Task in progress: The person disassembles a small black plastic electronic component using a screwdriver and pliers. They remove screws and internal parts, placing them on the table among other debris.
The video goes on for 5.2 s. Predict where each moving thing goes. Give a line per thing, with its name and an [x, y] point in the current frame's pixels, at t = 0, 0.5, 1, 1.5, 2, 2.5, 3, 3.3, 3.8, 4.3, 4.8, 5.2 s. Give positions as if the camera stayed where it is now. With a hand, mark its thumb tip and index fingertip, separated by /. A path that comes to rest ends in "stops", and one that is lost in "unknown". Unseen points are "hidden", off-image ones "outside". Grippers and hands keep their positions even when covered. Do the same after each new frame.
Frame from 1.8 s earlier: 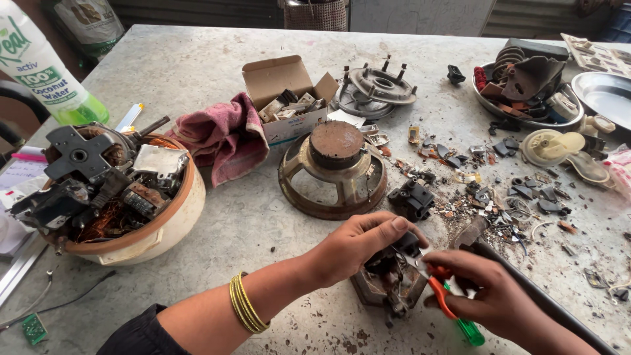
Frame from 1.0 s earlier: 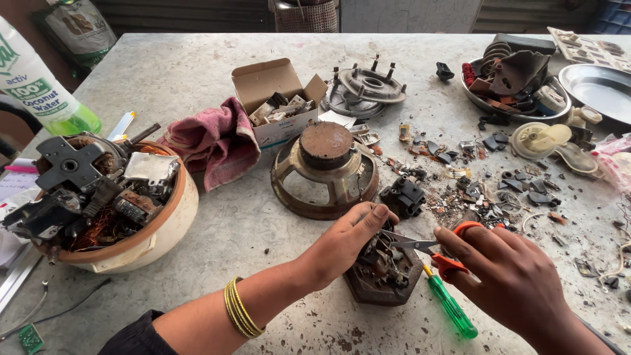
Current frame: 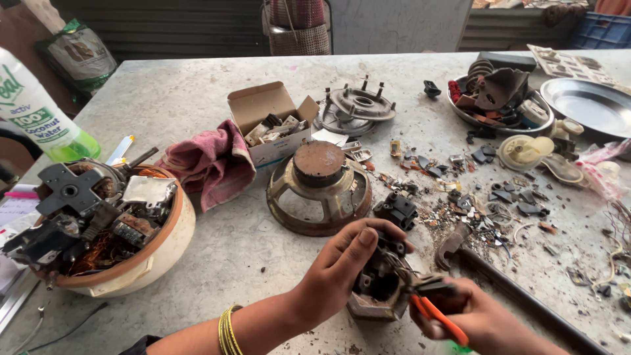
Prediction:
black plastic component housing: [383, 268] [385, 271] [363, 244] [375, 260] [383, 248] [387, 260] [395, 253] [390, 251] [381, 259] [382, 254] [379, 264] [392, 274]
orange-handled scissors: [424, 304] [438, 303] [424, 297] [409, 283] [417, 284] [430, 307] [432, 300] [423, 285] [432, 310] [420, 301] [421, 303] [440, 330]
left hand: [368, 229]/[398, 234] [377, 233]/[405, 236] [342, 215]/[365, 209] [361, 234]/[378, 220] [398, 278]/[387, 210] [388, 288]/[405, 217] [391, 283]/[403, 216] [401, 291]/[397, 225] [381, 278]/[395, 228] [391, 290]/[387, 235] [402, 305]/[379, 250] [384, 292]/[398, 243]
right hand: [425, 326]/[417, 312] [440, 325]/[425, 280] [436, 325]/[423, 278] [410, 307]/[411, 271] [425, 313]/[417, 270] [460, 336]/[420, 329] [433, 334]/[424, 287] [425, 307]/[425, 267] [465, 335]/[423, 335] [423, 331]/[421, 300] [411, 334]/[414, 292] outside/[442, 353]

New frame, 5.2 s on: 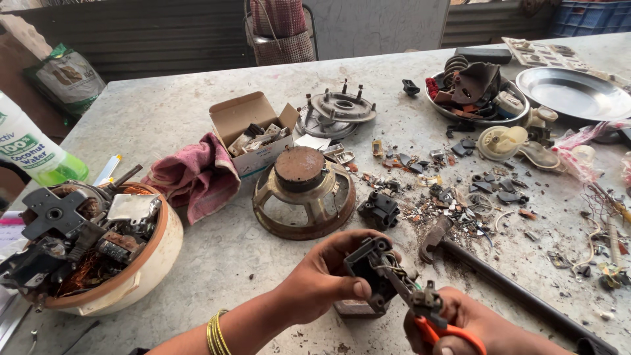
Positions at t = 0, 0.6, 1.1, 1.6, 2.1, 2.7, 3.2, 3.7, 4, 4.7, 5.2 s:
black plastic component housing: [373, 268] [350, 240] [353, 253] [361, 265] [378, 268] [377, 272] [380, 272] [376, 277] [372, 274] [381, 270] [360, 253]
orange-handled scissors: [426, 320] [412, 288] [413, 284] [405, 290] [432, 301] [410, 289] [418, 282] [417, 279] [406, 303] [417, 309] [469, 260]
left hand: [364, 286]/[379, 239] [359, 266]/[349, 215] [365, 282]/[359, 226] [382, 300]/[360, 240] [372, 287]/[383, 236] [393, 312]/[371, 249] [372, 286]/[369, 244] [390, 319]/[371, 254] [393, 315]/[367, 254] [377, 292]/[384, 242] [335, 225]/[377, 217]
right hand: [439, 350]/[430, 343] [408, 315]/[402, 268] [416, 300]/[413, 254] [404, 305]/[411, 279] [452, 338]/[420, 329] [415, 301]/[410, 252] [416, 301]/[423, 262] [416, 300]/[425, 263] [410, 316]/[408, 281] [430, 346]/[406, 327] [453, 275]/[462, 235]

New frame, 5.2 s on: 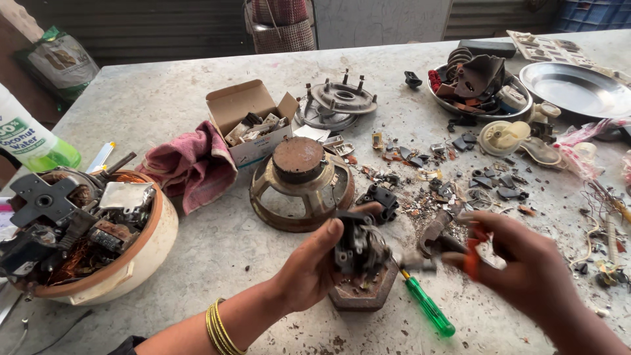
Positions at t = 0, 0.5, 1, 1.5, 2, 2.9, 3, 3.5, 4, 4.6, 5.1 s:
black plastic component housing: [357, 245] [362, 261] [369, 264] [377, 270] [371, 259] [379, 262] [380, 261] [385, 238] [362, 259] [359, 239] [347, 227]
orange-handled scissors: [465, 254] [431, 253] [432, 254] [432, 256] [440, 253] [425, 290] [424, 291] [421, 286] [414, 321] [413, 290] [403, 299]
wire bundle with small black switch: [412, 262] [404, 303] [408, 290] [421, 301] [417, 291] [428, 255] [430, 246] [426, 244] [409, 296] [414, 259] [412, 253]
left hand: [333, 216]/[375, 209] [344, 217]/[396, 235] [355, 227]/[393, 242] [360, 231]/[398, 242] [349, 221]/[393, 233] [369, 246]/[387, 230] [368, 244]/[388, 228] [388, 282]/[369, 210] [364, 262]/[383, 253] [360, 247]/[357, 213] [354, 236]/[355, 210]
right hand: [449, 269]/[460, 229] [415, 275]/[423, 225] [417, 278]/[422, 229] [424, 280]/[421, 231] [429, 277]/[433, 229] [413, 310]/[410, 276] [414, 314]/[413, 287] [411, 298]/[402, 288] [399, 320]/[395, 280] [397, 307]/[403, 286] [393, 324]/[394, 319]

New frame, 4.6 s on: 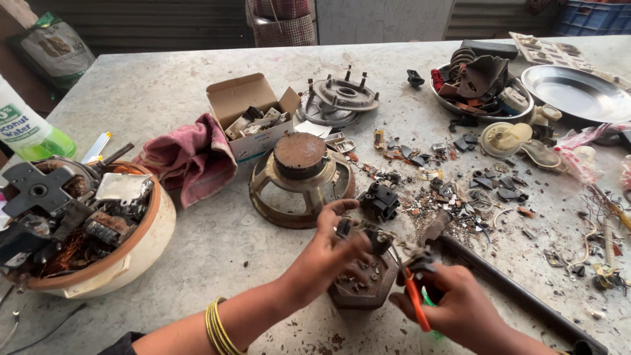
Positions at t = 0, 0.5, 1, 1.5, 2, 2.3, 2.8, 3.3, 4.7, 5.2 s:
black plastic component housing: [360, 237] [348, 225] [369, 279] [362, 278] [367, 262] [361, 260] [362, 256] [351, 242] hidden [341, 242]
orange-handled scissors: [411, 289] [401, 297] [420, 339] [410, 313] [401, 306] [398, 319] [400, 310] [433, 294] [503, 278] [509, 255]
wire bundle with small black switch: [414, 258] [413, 249] [415, 284] [410, 286] [414, 273] [404, 269] [396, 272] [424, 245] [419, 272] [430, 339]
left hand: [361, 245]/[357, 211] [355, 233]/[356, 208] [380, 289]/[386, 284] [358, 238]/[387, 279] [364, 244]/[377, 254] [376, 265]/[374, 250] [362, 245]/[378, 250] [333, 218]/[371, 236] [382, 261]/[383, 250] outside
right hand: [395, 305]/[401, 284] [391, 322]/[392, 317] outside/[428, 352] [416, 325]/[412, 291] [402, 317]/[403, 279] [383, 336]/[407, 319] [396, 339]/[383, 324] [418, 324]/[416, 314] [455, 280]/[465, 223] unknown

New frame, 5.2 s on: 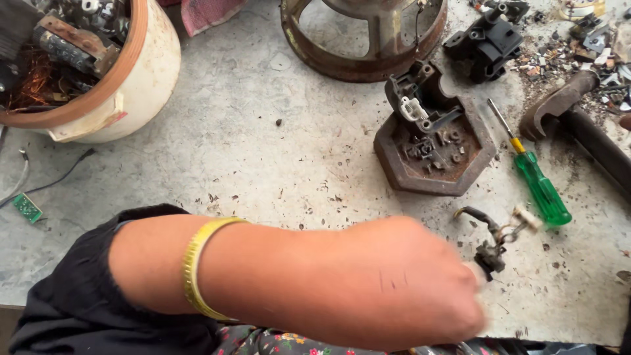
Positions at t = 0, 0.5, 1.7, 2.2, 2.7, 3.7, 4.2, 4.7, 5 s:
black plastic component housing: [419, 99] [419, 99] [419, 99] [419, 99] [419, 99] [419, 99] [417, 105] [451, 130] [439, 91]
orange-handled scissors: outside outside outside [625, 112] outside [626, 99] outside stops
left hand: [422, 318]/[424, 311] [409, 258]/[414, 250] outside outside outside [507, 199]/[535, 175] [428, 130]/[434, 81] [411, 167]/[457, 96] [418, 141]/[454, 50]

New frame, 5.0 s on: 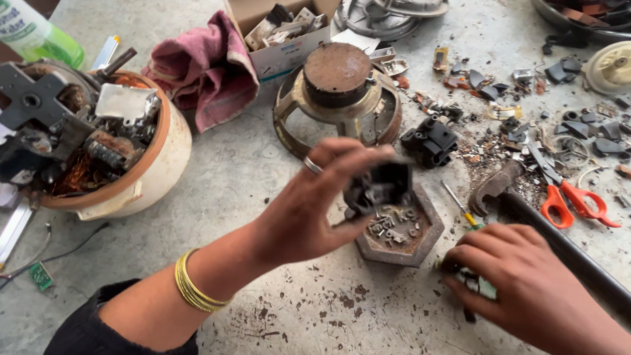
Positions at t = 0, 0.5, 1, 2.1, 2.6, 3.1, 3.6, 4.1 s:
black plastic component housing: [380, 187] [361, 185] [350, 175] [336, 159] [342, 159] stops
left hand: [375, 222]/[387, 157] [364, 218]/[361, 157] [361, 208]/[354, 148] [346, 166]/[350, 131] [350, 167]/[352, 133] stops
right hand: [453, 288]/[455, 258] [419, 259]/[394, 234] [422, 253]/[429, 235] [392, 93]/[397, 82] [352, 75]/[349, 61] [347, 85]/[345, 75] [362, 88]/[362, 79] [378, 97]/[378, 86]

